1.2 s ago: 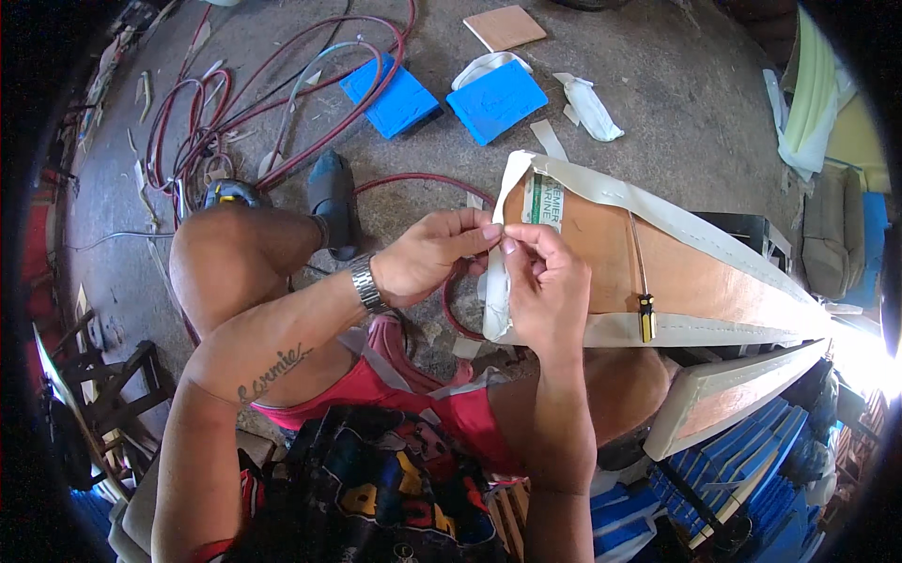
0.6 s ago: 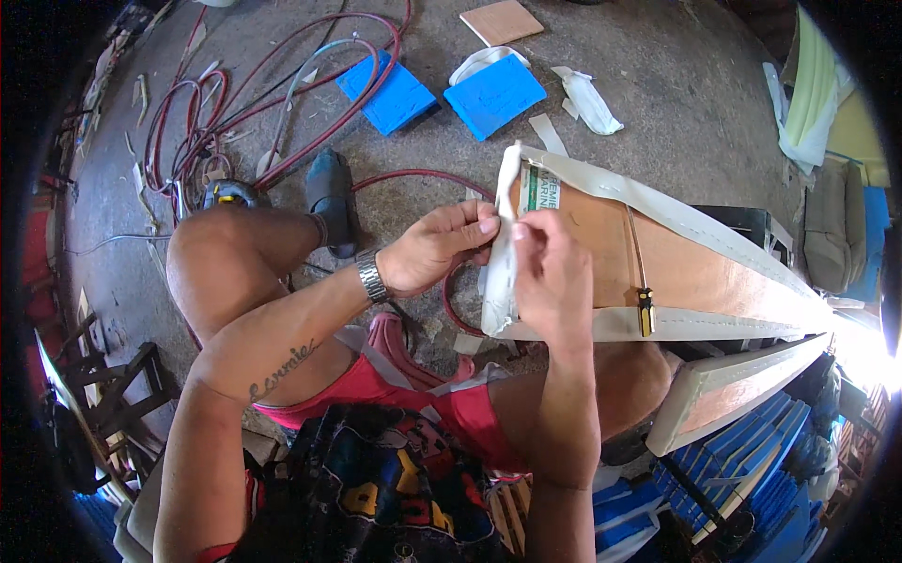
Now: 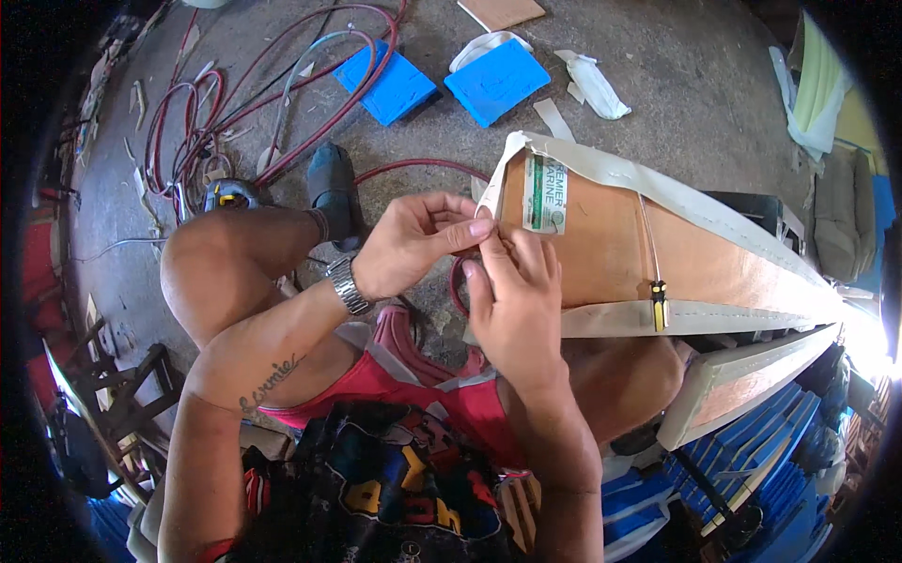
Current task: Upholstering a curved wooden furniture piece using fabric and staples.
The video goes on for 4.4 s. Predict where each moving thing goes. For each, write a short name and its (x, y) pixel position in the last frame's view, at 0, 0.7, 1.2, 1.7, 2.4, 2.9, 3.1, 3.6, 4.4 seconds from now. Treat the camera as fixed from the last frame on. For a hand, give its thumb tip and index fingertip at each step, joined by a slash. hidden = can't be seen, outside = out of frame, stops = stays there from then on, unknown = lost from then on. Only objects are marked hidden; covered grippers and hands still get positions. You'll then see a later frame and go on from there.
plywood panel with white vinyl cover: (641, 251) (636, 249) (638, 247) (640, 250) (650, 248) (664, 259) (667, 254) (674, 255) (653, 266)
left hand: (476, 219)/(484, 216) (471, 222)/(472, 221) (479, 239)/(466, 236) (483, 243)/(489, 243) (478, 248)/(478, 232) (508, 214)/(511, 198) (507, 213)/(507, 203) (493, 212)/(490, 197) (499, 331)/(501, 299)
right hand: (478, 266)/(484, 224) (495, 227)/(501, 217) (520, 228)/(524, 234) (506, 254)/(506, 232) (504, 246)/(513, 248) (542, 194)/(540, 167) (526, 200)/(530, 180) (505, 199)/(520, 205) (517, 325)/(527, 304)

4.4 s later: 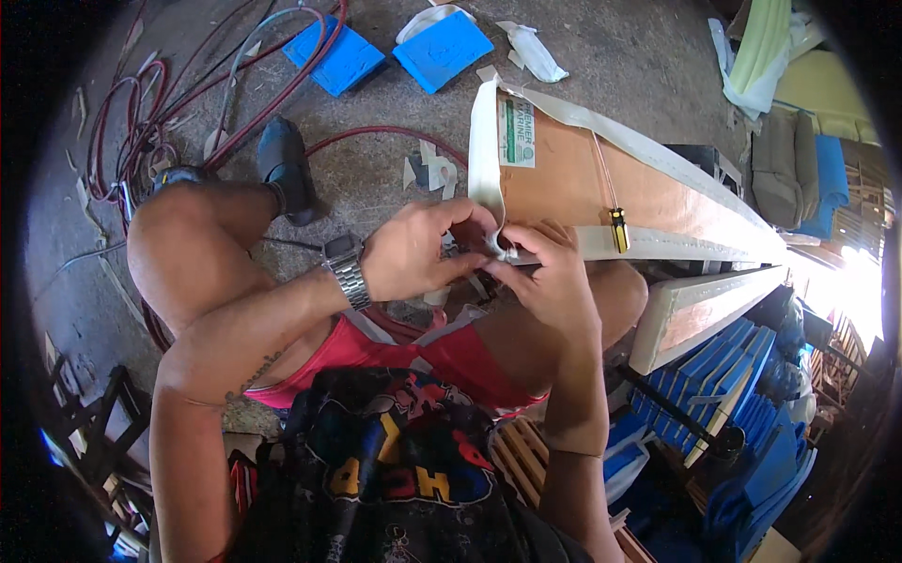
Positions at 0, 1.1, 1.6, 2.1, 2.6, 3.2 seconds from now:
left hand: (486, 260)/(484, 230) (477, 260)/(477, 258) (473, 265)/(474, 255) (478, 261)/(481, 254) (479, 260)/(477, 254) (457, 254)/(458, 260)
right hand: (498, 256)/(506, 235) (496, 286)/(491, 259) (496, 277)/(509, 241) (499, 258)/(501, 244) (498, 253)/(496, 244) (489, 268)/(492, 253)

